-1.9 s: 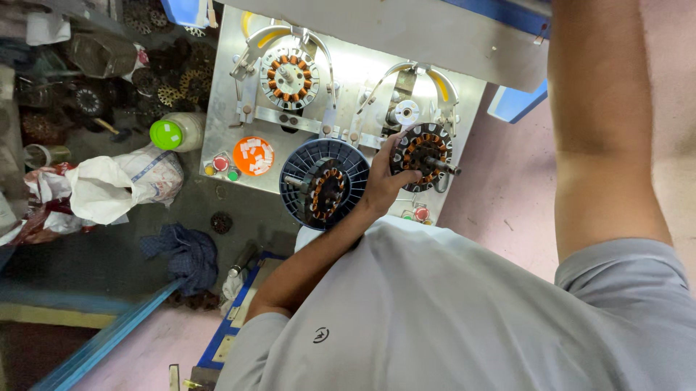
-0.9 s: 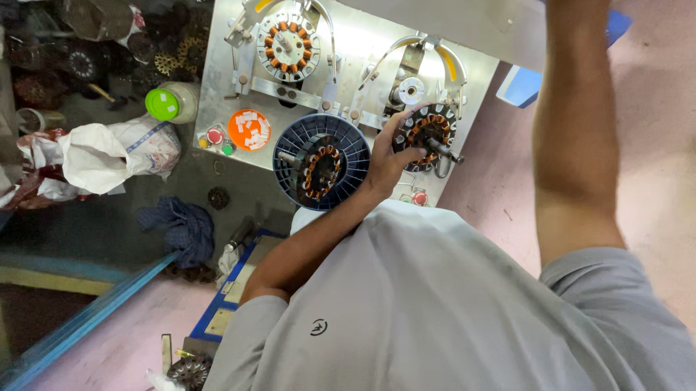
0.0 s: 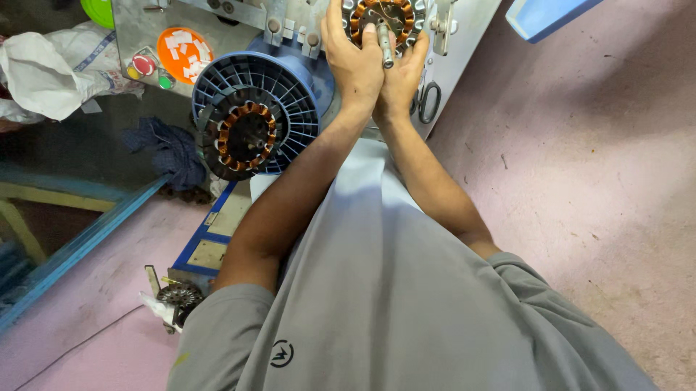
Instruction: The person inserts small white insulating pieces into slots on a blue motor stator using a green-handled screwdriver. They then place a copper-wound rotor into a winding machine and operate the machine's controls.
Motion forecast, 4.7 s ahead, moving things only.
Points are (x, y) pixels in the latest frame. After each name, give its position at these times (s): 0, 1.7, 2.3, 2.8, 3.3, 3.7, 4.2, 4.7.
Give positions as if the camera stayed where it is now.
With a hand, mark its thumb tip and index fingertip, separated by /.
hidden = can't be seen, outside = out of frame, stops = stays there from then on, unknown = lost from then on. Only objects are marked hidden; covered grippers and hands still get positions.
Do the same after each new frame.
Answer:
copper-wound motor stator with shaft: (383, 15) hidden (375, 25) (381, 19) (381, 10) (377, 14) (367, 15) (390, 13)
long metal hex key: hidden hidden (385, 77) (389, 66) (392, 66) (410, 43) (411, 52) (417, 51)
left hand: (370, 24)/outside (355, 25)/(352, 23) (383, 57)/(389, 51) (382, 34)/(383, 29) (381, 33)/(380, 22) (385, 37)/(384, 25) (394, 49)/outside (414, 28)/outside
right hand: (385, 39)/(406, 22) (369, 124)/(372, 117) (388, 84)/(390, 85) (384, 87)/(390, 76) (383, 82)/(385, 72) (412, 63)/(414, 50) (407, 66)/(418, 46) (422, 59)/(425, 51)

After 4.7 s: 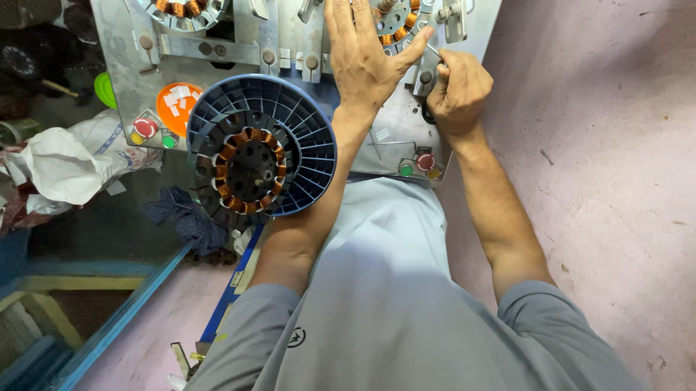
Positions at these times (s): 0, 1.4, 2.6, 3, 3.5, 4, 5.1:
copper-wound motor stator with shaft: (396, 20) (379, 16) (379, 16) (379, 16) (375, 25) (374, 37) (367, 57)
long metal hex key: (435, 52) (397, 88) (394, 86) (397, 86) (481, 62) (467, 46) (467, 46)
left hand: (426, 29)/outside (377, 48)/(382, 45) (379, 47)/(384, 45) (379, 45)/(383, 44) (409, 59)/(319, 9) (409, 57)/(327, 14) (402, 55)/(352, 35)
right hand: (443, 59)/(444, 50) (405, 81)/(392, 95) (399, 80)/(391, 97) (397, 85)/(399, 93) (480, 78)/(476, 87) (438, 112)/(455, 113) (413, 167)/(433, 157)

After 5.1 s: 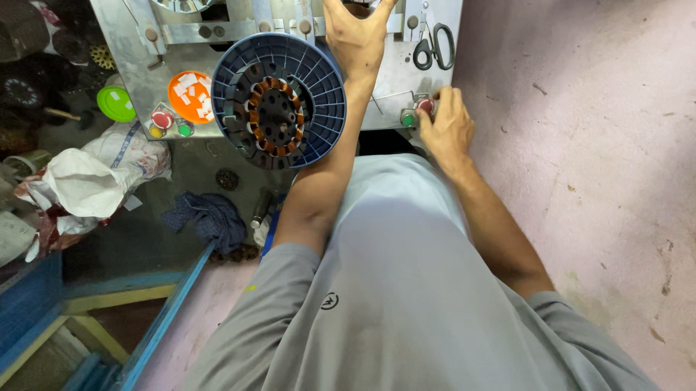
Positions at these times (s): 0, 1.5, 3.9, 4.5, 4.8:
copper-wound motor stator with shaft: (361, 2) outside outside outside outside
right hand: (417, 112)/(435, 99) outside outside outside outside

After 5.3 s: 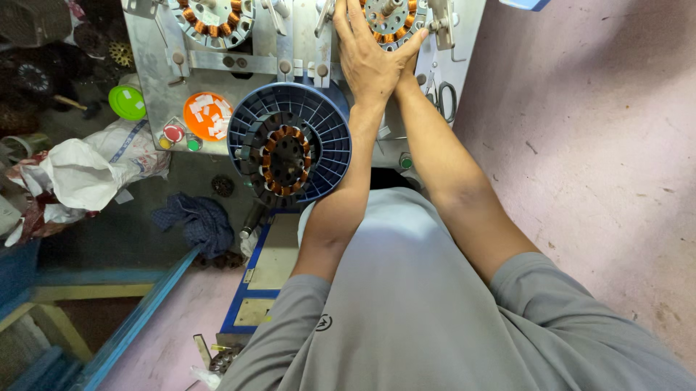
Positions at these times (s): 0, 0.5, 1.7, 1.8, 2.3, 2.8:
copper-wound motor stator with shaft: (391, 15) (393, 19) (388, 47) stops
left hand: (424, 30)/outside (427, 32)/outside (424, 83)/(357, 55) (423, 82)/(357, 55) (420, 40)/(360, 28) (419, 33)/(379, 37)
right hand: (390, 29)/(388, 11) (370, 41)/(384, 18) (414, 167)/(434, 149) (419, 162)/(434, 154) (398, 110)/(406, 102) (396, 33)/(377, 37)

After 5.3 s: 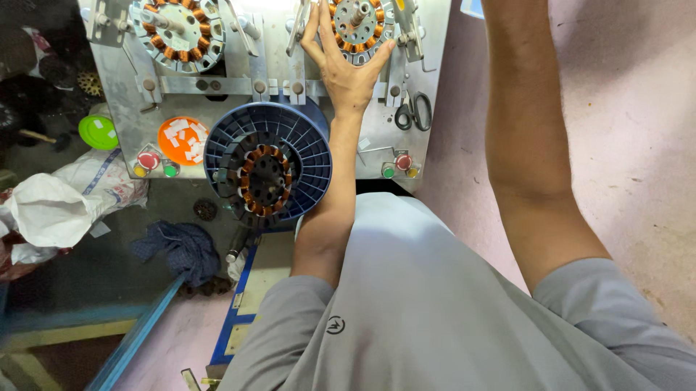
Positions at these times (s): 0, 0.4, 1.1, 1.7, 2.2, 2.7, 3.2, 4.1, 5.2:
copper-wound motor stator with shaft: (360, 24) (359, 26) (357, 34) (358, 41) (359, 38) (358, 31) (357, 36) (353, 6) (363, 10)
left hand: (392, 41)/outside (392, 41)/(323, 2) (391, 39)/(331, 12) (390, 43)/(337, 20) (391, 41)/(335, 16) (392, 48)/(324, 9) (388, 46)/(332, 16) (386, 41)/(315, 13) outside

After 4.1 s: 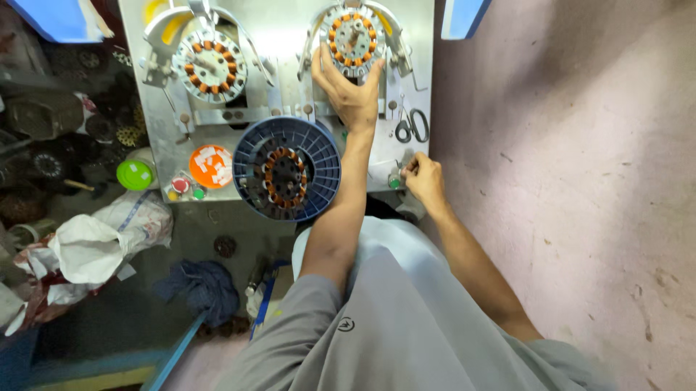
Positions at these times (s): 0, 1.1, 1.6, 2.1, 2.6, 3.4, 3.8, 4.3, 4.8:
left hand: (382, 61)/(322, 44) outside/(373, 0) (366, 3)/(357, 5) (363, 9)/(361, 14) (366, 58)/(361, 43) (332, 128)/(325, 118) (374, 130)/(373, 127) (419, 173)/(419, 167) (365, 224)/(363, 218)

